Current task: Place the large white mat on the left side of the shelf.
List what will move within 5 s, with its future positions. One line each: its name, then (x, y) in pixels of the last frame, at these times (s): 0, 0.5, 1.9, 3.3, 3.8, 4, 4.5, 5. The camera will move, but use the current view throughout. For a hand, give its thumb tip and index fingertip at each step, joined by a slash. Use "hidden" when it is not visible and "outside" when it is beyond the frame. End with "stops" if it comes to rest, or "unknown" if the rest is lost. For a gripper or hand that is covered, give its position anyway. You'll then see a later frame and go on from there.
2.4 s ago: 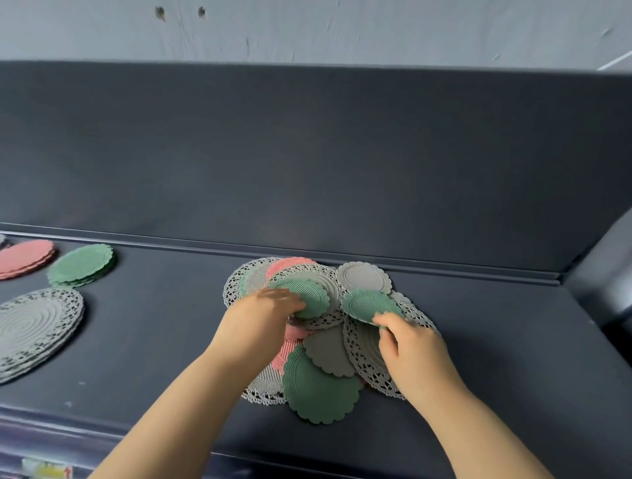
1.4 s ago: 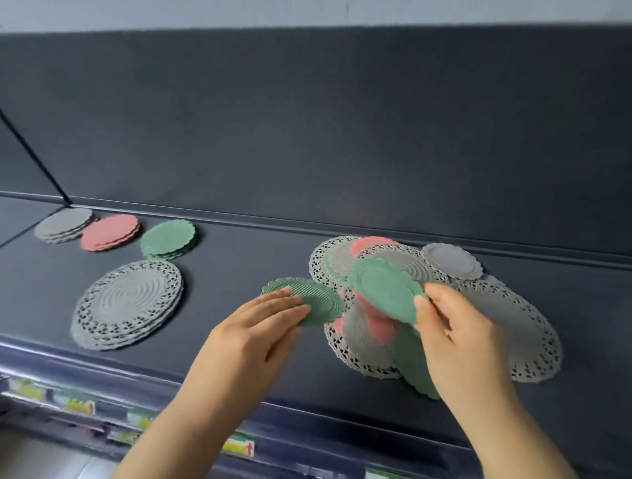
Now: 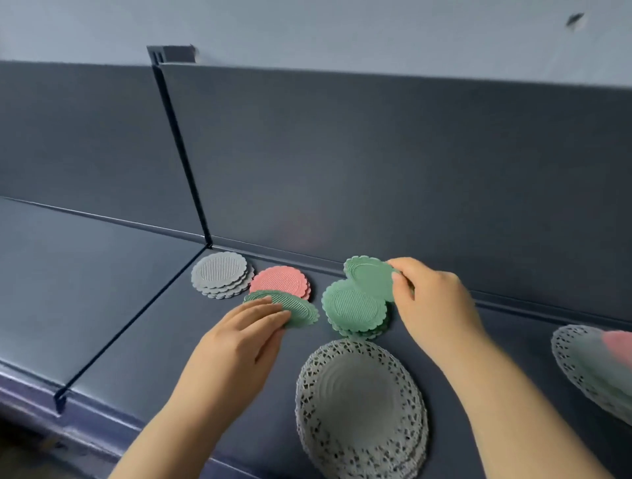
small green coaster: (282, 307) (237, 266) (341, 291) stops
small green coaster: (373, 277) (348, 292) hidden hidden hidden hidden hidden hidden
left hand: (282, 327)/(288, 317) (221, 277)/(238, 273) (286, 327)/(298, 323) outside outside outside outside outside
right hand: (398, 272)/(383, 264) (360, 312)/(349, 305) (330, 333)/(325, 317) outside outside outside outside outside

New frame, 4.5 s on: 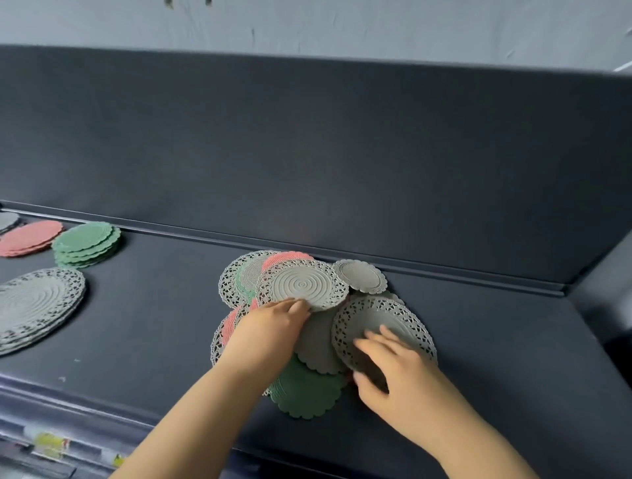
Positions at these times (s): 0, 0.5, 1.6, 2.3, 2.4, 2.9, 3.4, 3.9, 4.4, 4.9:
large white lace mat: (302, 285) (300, 290) (97, 281) (1, 308) outside outside outside outside stops
large white lace mat: (383, 336) (388, 330) (191, 285) (122, 300) (101, 298) (47, 276) (18, 255) (35, 289) stops
left hand: (299, 330)/(300, 323) (288, 334)/(305, 321) (22, 276)/(57, 251) outside outside outside outside outside outside (51, 335)/(84, 321)
right hand: (351, 363)/(346, 327) (380, 346)/(365, 317) (164, 297)/(184, 275) (109, 308)/(93, 284) (88, 306)/(62, 282) outside/(5, 261) outside outside outside (74, 338)/(97, 300)

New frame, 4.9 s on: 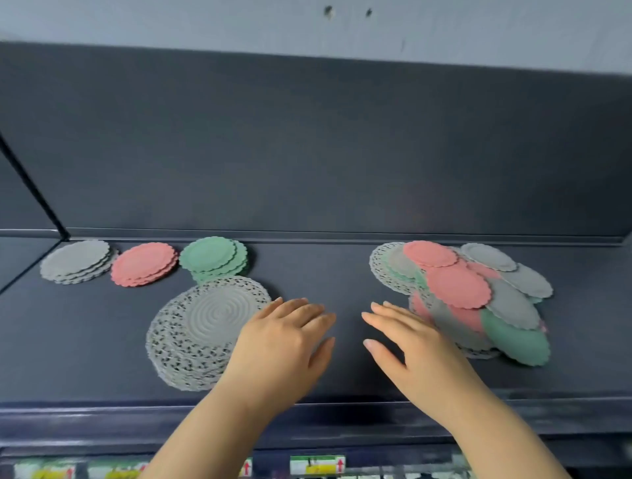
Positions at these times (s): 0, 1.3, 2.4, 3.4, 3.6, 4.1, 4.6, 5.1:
small gray coaster: (512, 304) (512, 304) (503, 302) (441, 287) (354, 298) (242, 321) (230, 298) (94, 266)
small pink coaster: (458, 285) (458, 285) (521, 275) (448, 265) (376, 281) (292, 303) (275, 284) (164, 256)
left hand: (327, 340)/(327, 325) (431, 300)/(418, 287) (539, 320)/(494, 316) (418, 298)/(432, 280) (332, 304)/(333, 292) (212, 327)/(222, 316) (203, 305)/(212, 298) (48, 270)/(74, 264)
right hand: (365, 335)/(355, 300) (457, 290)/(445, 279) (540, 290)/(518, 278) (483, 277)/(469, 257) (410, 290)/(391, 273) (318, 313)/(298, 296) (301, 288)/(284, 271) (180, 256)/(159, 243)

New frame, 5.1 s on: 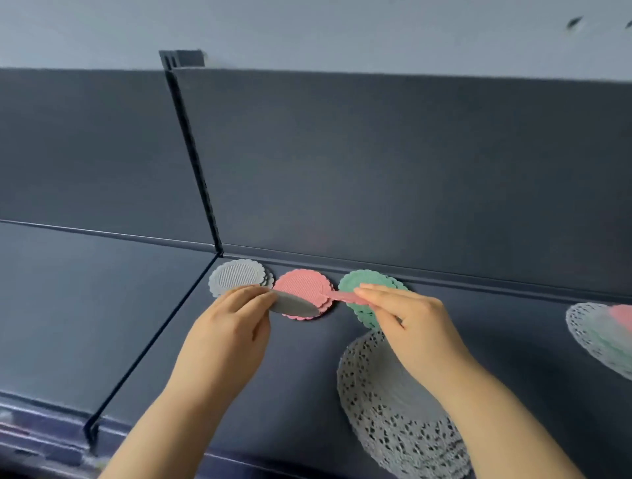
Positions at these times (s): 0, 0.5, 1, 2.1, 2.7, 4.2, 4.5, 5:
small gray coaster: (290, 303) (223, 261) (235, 268) stops
small pink coaster: (348, 296) (295, 266) (295, 285) stops
left hand: (260, 307)/(271, 298) (185, 277)/(204, 259) (199, 285)/(225, 272) (288, 326)/(290, 316) outside/(498, 458) outside outside outside
right hand: (377, 304)/(356, 285) (304, 276)/(288, 258) (277, 301)/(285, 285) (318, 341)/(331, 299) outside/(576, 445) outside outside outside

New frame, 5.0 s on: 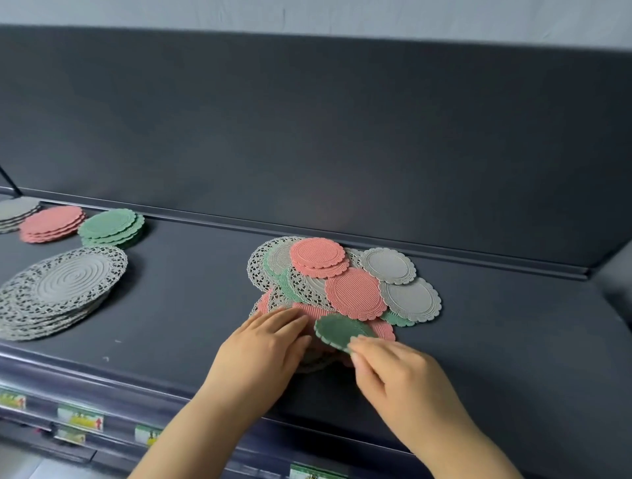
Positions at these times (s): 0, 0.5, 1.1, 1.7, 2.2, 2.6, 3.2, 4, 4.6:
small green coaster: (346, 333) (387, 269) (378, 288) (390, 287) (373, 285) (326, 271) (76, 269) (67, 230) (18, 202)
small pink coaster: (355, 293) (355, 293) (361, 290) (353, 297) (350, 294) (286, 276) (35, 274) (26, 250) (1, 206)
left hand: (304, 334)/(304, 325) (308, 330)/(310, 321) (364, 309)/(368, 280) (355, 310)/(341, 319) (359, 307)/(353, 304) (284, 284)/(296, 268) outside/(21, 277) outside/(22, 251) outside
right hand: (354, 356)/(348, 355) (393, 281)/(386, 277) (388, 294)/(387, 289) (396, 293)/(396, 286) (378, 296)/(371, 284) (340, 279)/(328, 259) (77, 280)/(63, 262) (71, 232)/(46, 214) (15, 199)/outside

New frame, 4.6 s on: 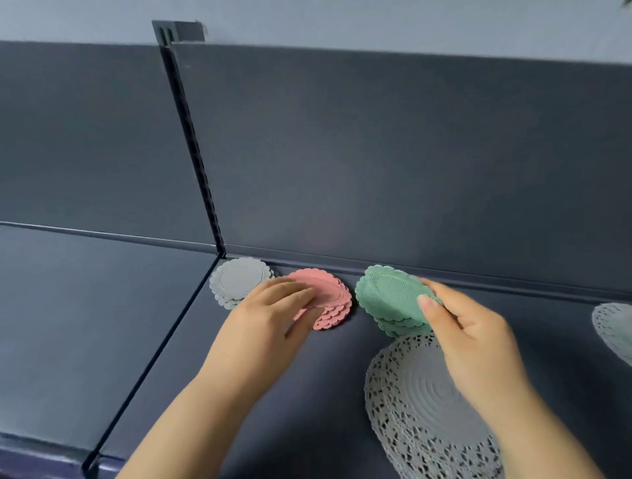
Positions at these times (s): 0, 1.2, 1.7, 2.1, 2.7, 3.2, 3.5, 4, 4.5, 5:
small green coaster: (398, 297) (379, 292) (385, 294) stops
left hand: (317, 305)/(315, 294) (297, 311)/(313, 301) (301, 322)/(307, 315) (360, 369)/(354, 348) outside outside outside outside outside outside
right hand: (420, 298)/(409, 275) (371, 310)/(362, 287) (355, 317)/(360, 286) (386, 372)/(384, 316) outside outside outside outside outside outside

